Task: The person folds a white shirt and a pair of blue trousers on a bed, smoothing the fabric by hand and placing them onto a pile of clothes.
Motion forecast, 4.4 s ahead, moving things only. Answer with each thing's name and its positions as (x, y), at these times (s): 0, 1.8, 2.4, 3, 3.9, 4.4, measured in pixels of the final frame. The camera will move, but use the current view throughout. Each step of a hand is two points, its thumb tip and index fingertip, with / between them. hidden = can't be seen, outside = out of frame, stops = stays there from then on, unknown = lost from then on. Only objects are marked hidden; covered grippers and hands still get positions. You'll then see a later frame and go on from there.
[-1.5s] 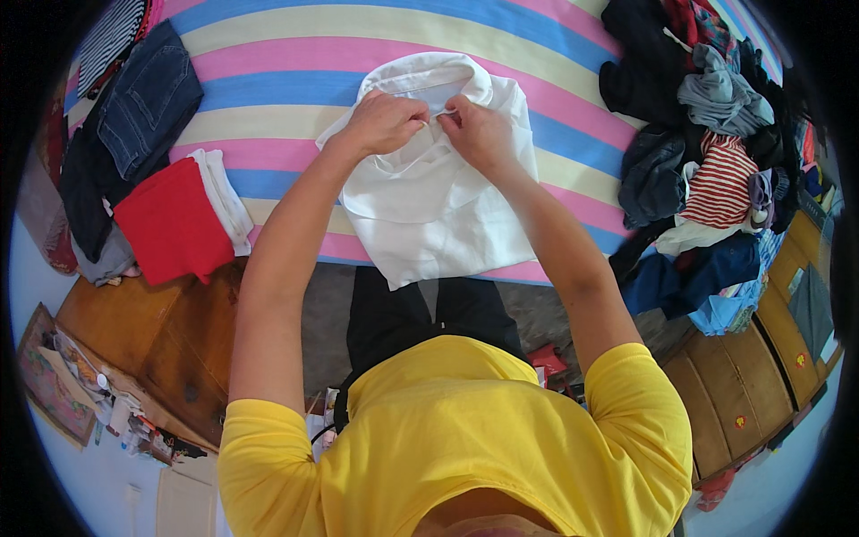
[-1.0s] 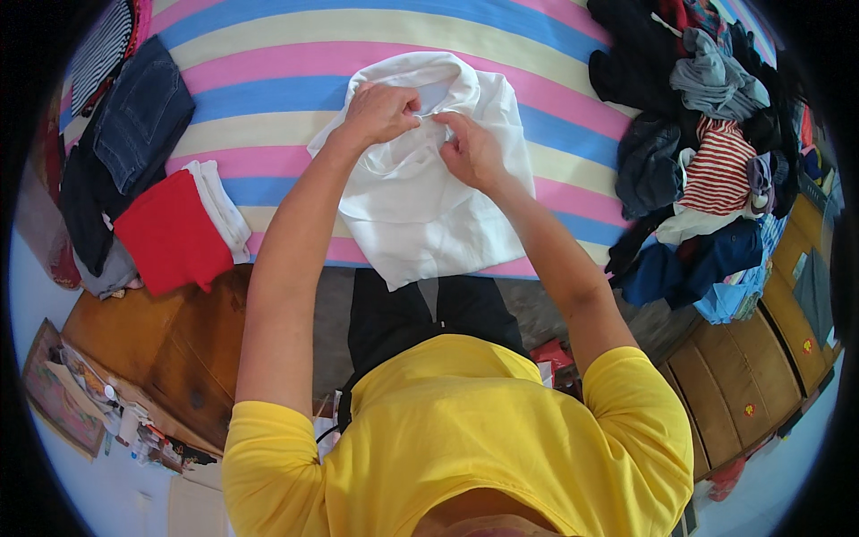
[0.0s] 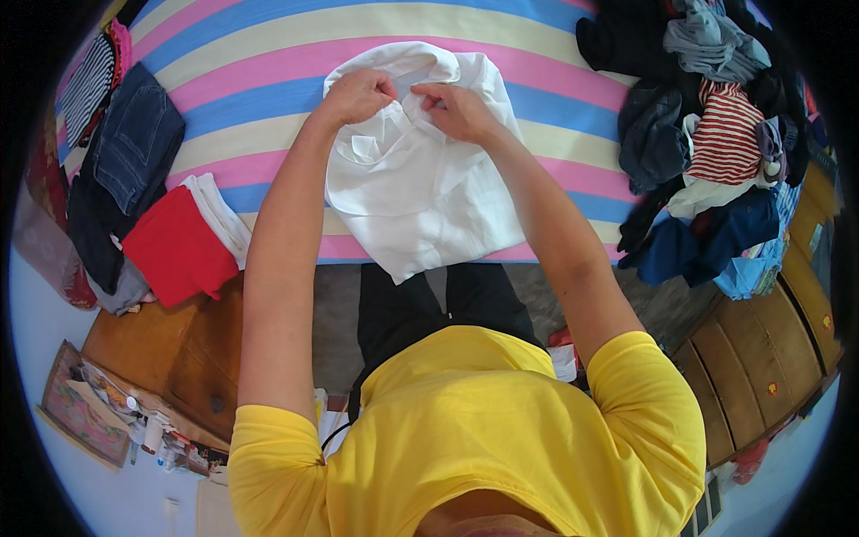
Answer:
left hand: (387, 101)/(388, 99) (359, 107)/(368, 87) (383, 170)/(362, 150) (400, 206)/(411, 198) (375, 154)/(393, 137) (387, 161)/(387, 140)
right hand: (437, 108)/(413, 90) (442, 153)/(441, 142) (459, 123)/(471, 90) (484, 178)/(470, 149) (469, 102)/(459, 88) (467, 156)/(453, 127)

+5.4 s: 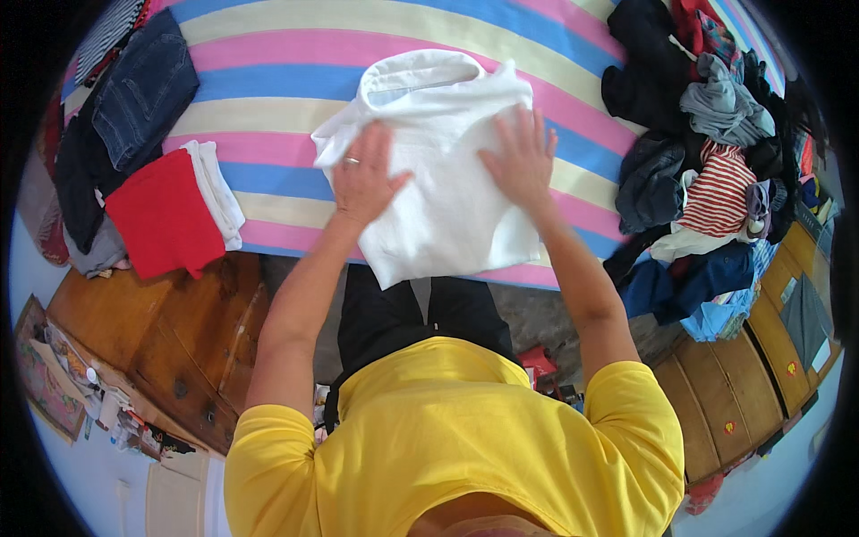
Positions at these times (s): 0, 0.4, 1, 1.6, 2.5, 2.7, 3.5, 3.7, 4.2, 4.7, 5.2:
white collared shirt: (436, 172) (432, 172) (432, 173) (430, 167) (432, 167) (433, 168) (431, 162) (431, 165) (421, 118) stops
left hand: (408, 175)/(388, 131) (377, 135)/(364, 127) (377, 169)/(376, 161) (414, 252)/(429, 224) (358, 259)/(388, 238) (363, 261)/(392, 238) (367, 257)/(406, 236) (373, 241)/(405, 229) (332, 138)/(353, 144) (340, 156)/(330, 154) (384, 163)/(357, 138)
right hand: (477, 158)/(483, 127) (454, 101)/(451, 79) (465, 133)/(462, 115) (484, 198)/(486, 167) (529, 210)/(506, 200) (524, 213)/(496, 197) (526, 221)/(503, 207) (526, 219)/(504, 208) (518, 114)/(507, 124) (517, 126)/(525, 128) (496, 125)/(518, 106)

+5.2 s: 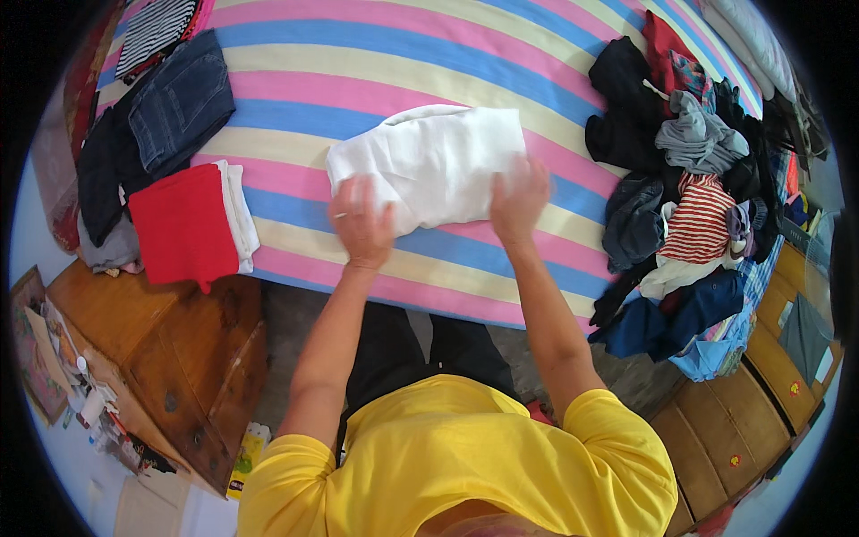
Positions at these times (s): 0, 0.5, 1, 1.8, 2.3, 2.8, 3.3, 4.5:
white collared shirt: (429, 166) (426, 167) (423, 166) (425, 177) (372, 28) (342, 56) (347, 64) outside
left hand: (394, 203)/(372, 177) (398, 187)/(383, 146) (399, 187)/(385, 145) (390, 163)/(392, 140) (325, 80)/(326, 60) (321, 139)/(330, 108) (320, 87)/(298, 57) (280, 42)/(254, 14)
right hand: (493, 173)/(512, 155) (447, 164)/(455, 128) (448, 159)/(460, 123) (491, 148)/(480, 133) (477, 45)/(460, 29) (430, 107)/(411, 84) (401, 75)/(424, 41) outside

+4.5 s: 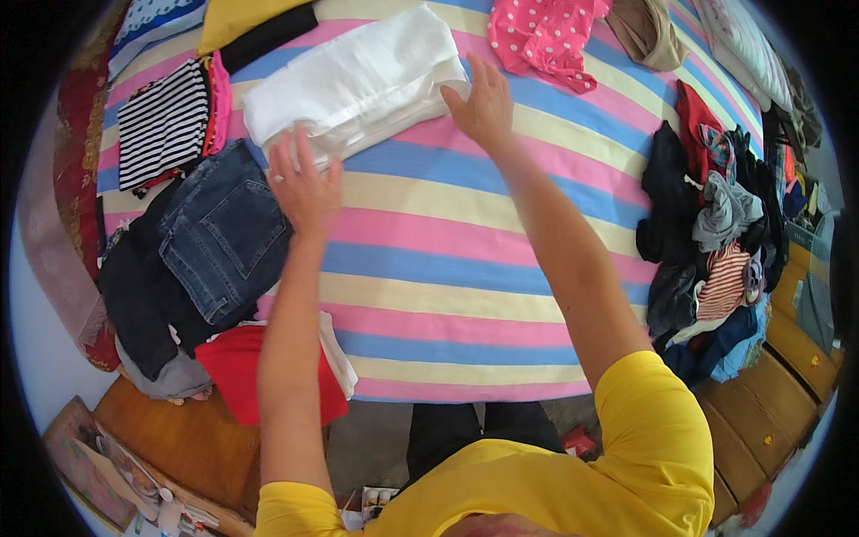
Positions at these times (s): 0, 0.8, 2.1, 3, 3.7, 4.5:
dark blue trousers: (709, 349) (709, 349) (709, 349) (709, 349) (716, 320) (702, 369)
left hand: (336, 162)/(299, 130) (384, 215)/(371, 184) unknown
right hand: (445, 90)/(470, 55) (525, 208)/(552, 184) (600, 377)/(596, 370) (631, 380)/(628, 374) (715, 322)/(715, 316) (744, 333)/(741, 321)

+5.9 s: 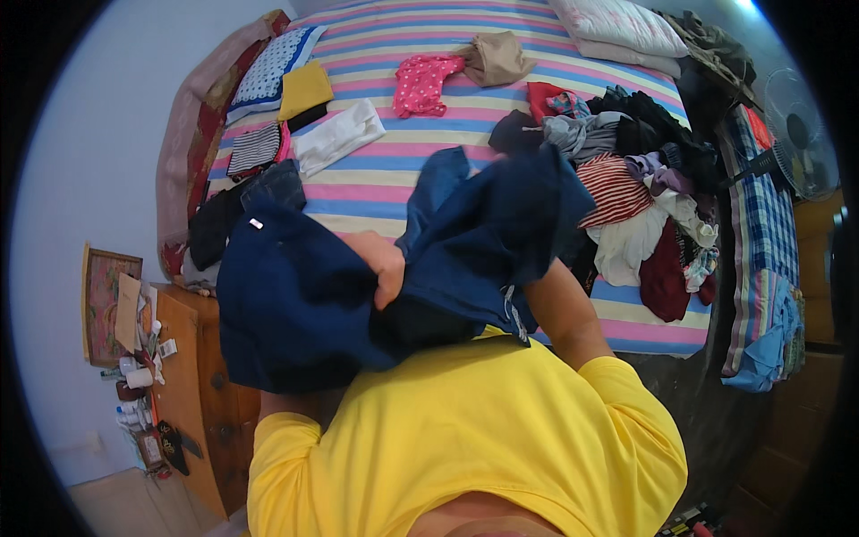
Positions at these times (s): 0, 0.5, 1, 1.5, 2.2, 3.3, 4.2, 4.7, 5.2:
dark blue trousers: (409, 275) (370, 261) (337, 250) (318, 262) (431, 203) (633, 285) (386, 208) (444, 234) (427, 237)
left hand: (349, 317)/(371, 310) (359, 227)/(369, 202) (319, 122)/(319, 114) (303, 115)/(300, 102) (374, 155)/(375, 142) (397, 260)/(435, 230) (280, 223)/(295, 237) (348, 260)/(344, 271) (314, 263)/(313, 269)
right hand: (485, 167)/(467, 157) (482, 238)/(472, 214) (438, 237)/(417, 219) (366, 257)/(357, 222) (539, 55)/(543, 42) unknown

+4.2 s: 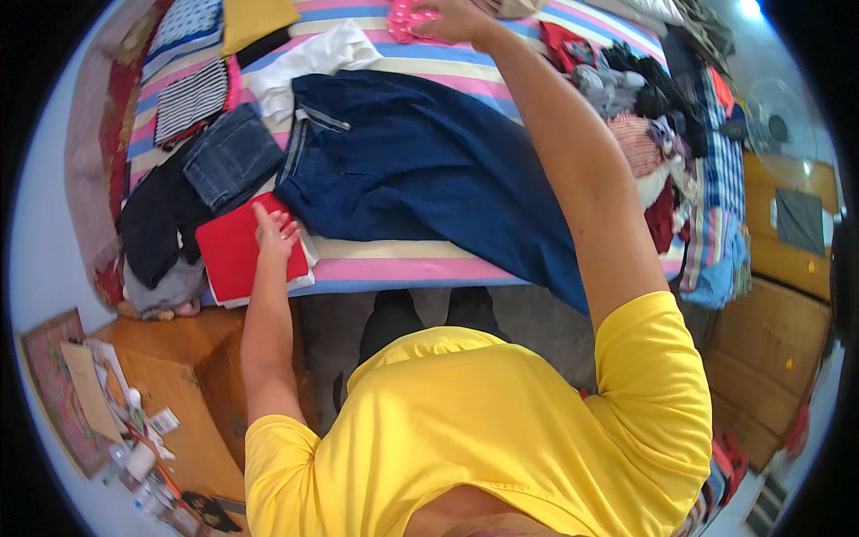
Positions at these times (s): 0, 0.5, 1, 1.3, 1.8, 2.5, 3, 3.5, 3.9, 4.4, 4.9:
white collared shirt: (309, 60) (309, 60) (309, 60) (309, 60) (309, 60) (317, 68) (314, 69) (271, 62) (267, 65) (300, 13) (345, 16)
dark blue trousers: (423, 161) (461, 181) (441, 184) (424, 223) (432, 196) (399, 190) stops
left hand: (260, 197)/(280, 210) (350, 223)/(339, 236) (302, 236)/(300, 243) (298, 258)/(296, 276) (328, 143)/(302, 127) (330, 97)/(330, 64) (342, 78)/(331, 62) (245, 59)/(263, 53) (233, 59)/(248, 52) outside (316, 14)/(297, 19)
right hand: (431, 39)/(429, 18) (526, 280)/(539, 275) (571, 247)/(585, 260) (578, 254)/(581, 259) (601, 212)/(609, 205) (445, 124)/(459, 109) stops

